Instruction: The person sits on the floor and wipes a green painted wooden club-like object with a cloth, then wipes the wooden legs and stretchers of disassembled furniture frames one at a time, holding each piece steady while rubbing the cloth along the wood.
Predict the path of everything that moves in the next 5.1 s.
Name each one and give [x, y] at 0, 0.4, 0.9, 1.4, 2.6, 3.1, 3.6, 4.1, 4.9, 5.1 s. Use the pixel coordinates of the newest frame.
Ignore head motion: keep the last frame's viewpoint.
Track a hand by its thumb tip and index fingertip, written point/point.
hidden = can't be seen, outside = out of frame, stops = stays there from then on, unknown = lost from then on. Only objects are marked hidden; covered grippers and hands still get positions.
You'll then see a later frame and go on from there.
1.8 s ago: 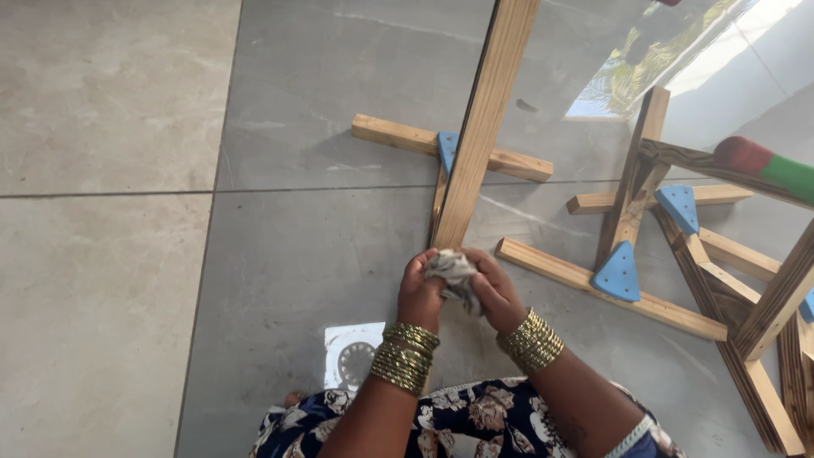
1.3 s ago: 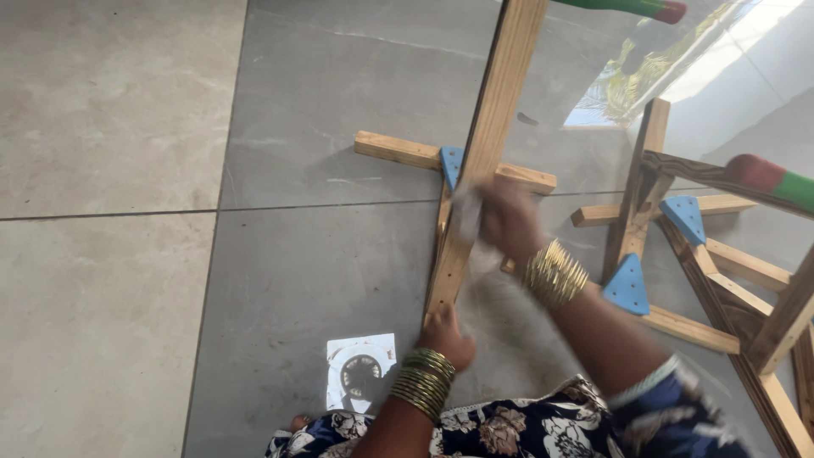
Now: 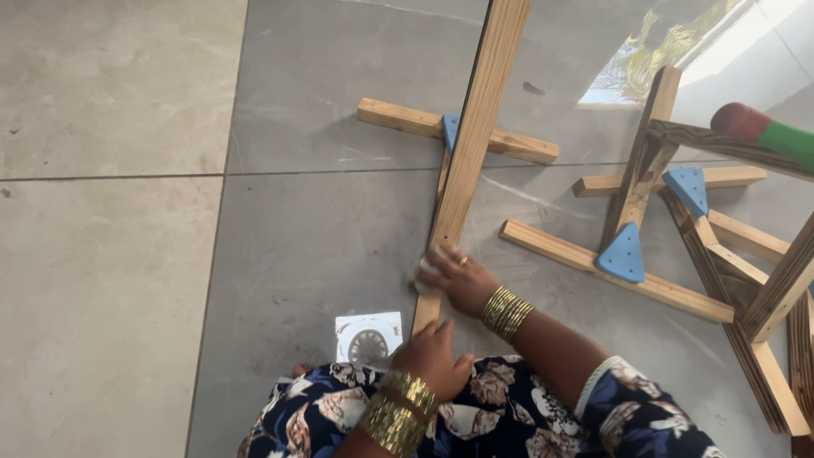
off-white wiping cloth: [430, 271] [504, 13] [475, 139] [438, 273] [431, 296] [450, 340] [446, 341] [433, 299] [458, 242] [429, 280]
wooden frame with green handlebar: [463, 172] [464, 182] [462, 189] [465, 181] [459, 188] stops
left hand: [466, 357]/[444, 319] [466, 352]/[440, 317] [444, 321]/[436, 304] [422, 293]/[409, 279] [424, 267]/[418, 283] [436, 274]/[430, 289] [426, 269]/[421, 291] [421, 267]/[403, 284] [442, 297]/[432, 280] [443, 320]/[439, 305]
right hand: [439, 284]/[415, 268] [524, 28]/[515, 8] [484, 171]/[465, 135] [430, 293]/[414, 269] [429, 321]/[419, 302] [456, 362]/[455, 359] [461, 365]/[451, 363] [447, 304]/[427, 284] [474, 265]/[463, 237] [431, 304]/[419, 296]

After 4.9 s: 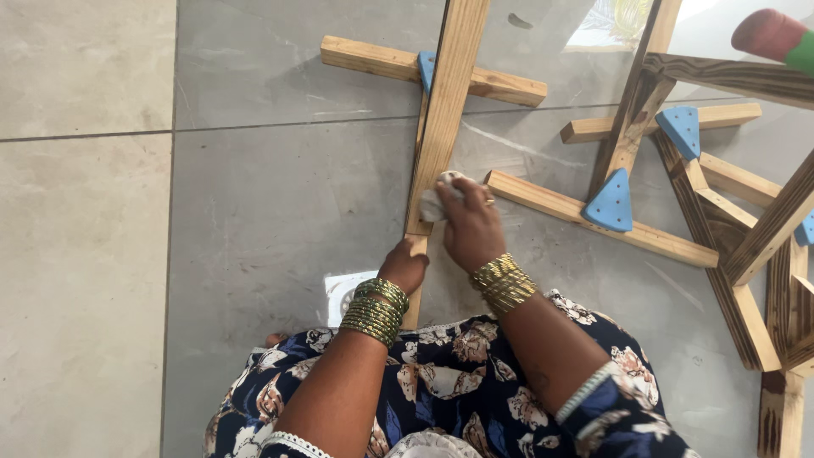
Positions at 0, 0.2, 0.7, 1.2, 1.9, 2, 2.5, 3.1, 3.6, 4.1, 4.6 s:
off-white wiping cloth: [440, 196] [410, 237] [441, 61] outside outside outside [414, 159] [464, 28] [426, 206] [416, 239] [422, 241]
wooden frame with green handlebar: [439, 140] [438, 138] [448, 129] [448, 122] [448, 123] [450, 126] [453, 114] [447, 123] [450, 119] [449, 118] [446, 124]
left hand: [425, 254]/[415, 237] [427, 278]/[423, 262] [444, 290]/[404, 260] [446, 294]/[405, 265] [448, 295]/[409, 266] [449, 295]/[410, 266] [449, 292]/[411, 263] [451, 292]/[416, 264] [437, 283]/[420, 258] [444, 286]/[424, 275] [434, 286]/[420, 277]
right hand: [457, 220]/[445, 190] [413, 263]/[401, 255] [449, 63]/[433, 61] outside outside outside [415, 165]/[408, 159] [450, 68]/[457, 12] [422, 234]/[404, 206] [422, 282]/[406, 250] [437, 245]/[422, 226]

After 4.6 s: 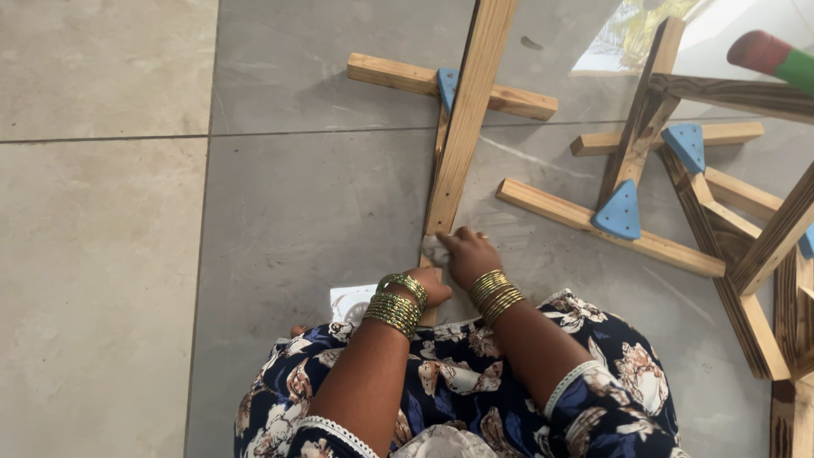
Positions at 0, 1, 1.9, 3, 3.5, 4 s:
off-white wiping cloth: [436, 248] [443, 234] [441, 246] [484, 57] [420, 206] [375, 227]
wooden frame with green handlebar: [462, 137] [462, 136] [462, 141] [456, 141] [431, 119] [397, 116]
left hand: [447, 292]/[433, 284] [440, 291]/[430, 288] [423, 275]/[418, 274] [434, 290]/[411, 260] [393, 270]/[383, 255] [320, 265]/[315, 257]
right hand: [451, 252]/[437, 233] [457, 248]/[445, 221] [423, 284]/[416, 259] [473, 75]/[508, 38] [411, 216]/[426, 191] [370, 244]/[379, 206]

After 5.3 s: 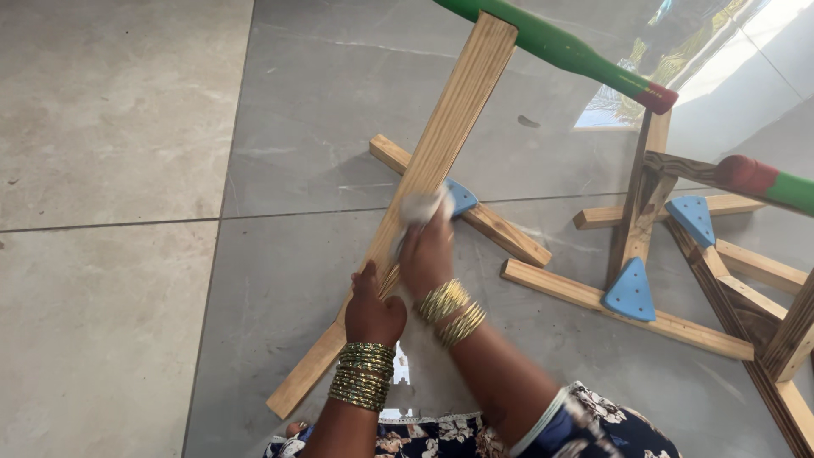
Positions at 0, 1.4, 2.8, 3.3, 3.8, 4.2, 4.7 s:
off-white wiping cloth: [425, 206] [414, 267] [399, 304] [422, 264] [402, 294] [416, 277] [404, 286]
wooden frame with green handlebar: [413, 193] [416, 204] [411, 215] [411, 216] [411, 218] [409, 220] [403, 220]
left hand: [388, 298]/[368, 261] [369, 280]/[360, 265] [376, 276]/[361, 269] stops
right hand: [416, 227]/[439, 196] [413, 294]/[406, 262] [380, 339]/[382, 330] [431, 275]/[421, 257] [395, 333]/[390, 323] [429, 288]/[421, 254] [420, 302]/[405, 282]

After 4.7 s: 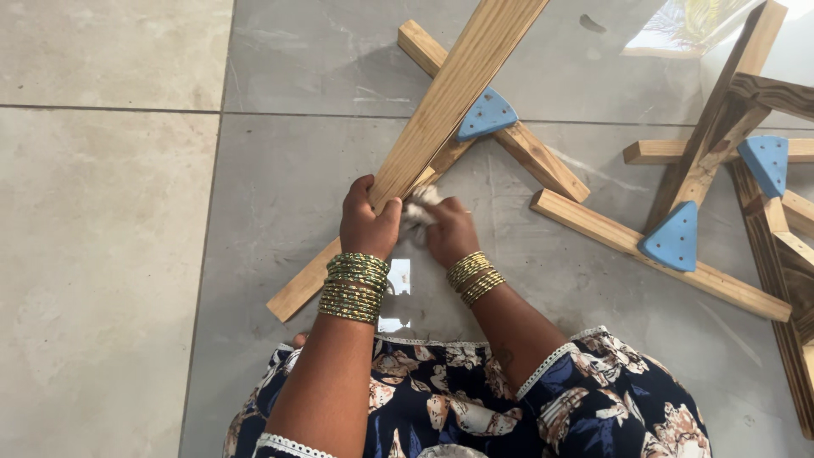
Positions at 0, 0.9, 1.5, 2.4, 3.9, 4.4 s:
off-white wiping cloth: [421, 207] [426, 197] [439, 188] [424, 224] [432, 232] [415, 230]
left hand: [395, 199]/[371, 178] [407, 219]/[382, 185] [404, 224]/[382, 188] [408, 219]/[385, 184] stops
right hand: [436, 226]/[423, 203] [418, 214]/[409, 190] [428, 210]/[403, 199] [411, 259]/[410, 249] [434, 234]/[436, 211] [394, 259]/[394, 238]

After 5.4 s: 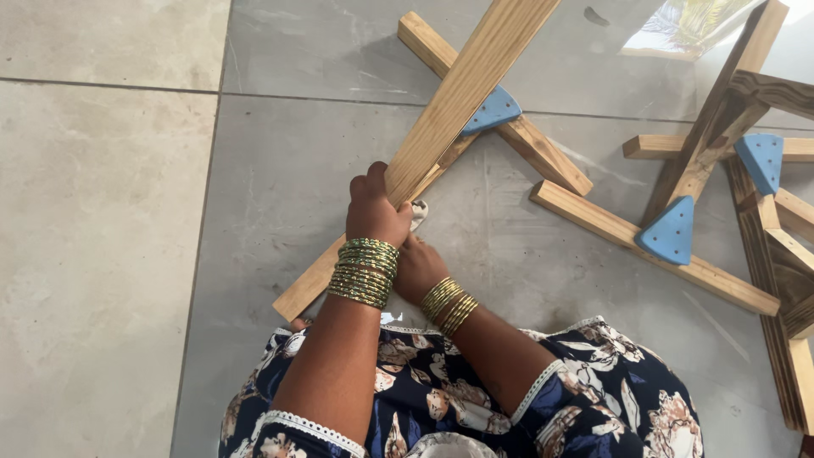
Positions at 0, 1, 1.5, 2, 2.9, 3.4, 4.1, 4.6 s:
off-white wiping cloth: [417, 214] [407, 212] [431, 191] [449, 171] [430, 128] [443, 200] [417, 203] [438, 205]
wooden frame with green handlebar: [440, 125] [431, 123] [431, 126] [437, 121] [434, 85] [480, 129] [476, 136] [480, 129]
left hand: [408, 205]/[384, 168] [398, 207]/[378, 171] [400, 208]/[379, 170] [402, 207]/[374, 160] [391, 191]/[367, 146] [384, 214]/[378, 159] [393, 207]/[384, 164] [409, 211]/[384, 164]
right hand: [389, 264]/[387, 244] [408, 229]/[409, 193] [440, 197]/[445, 169] [463, 171]/[474, 141] [432, 116]/[452, 80] [453, 184]/[478, 148] [399, 227]/[392, 200] [465, 220]/[454, 193]

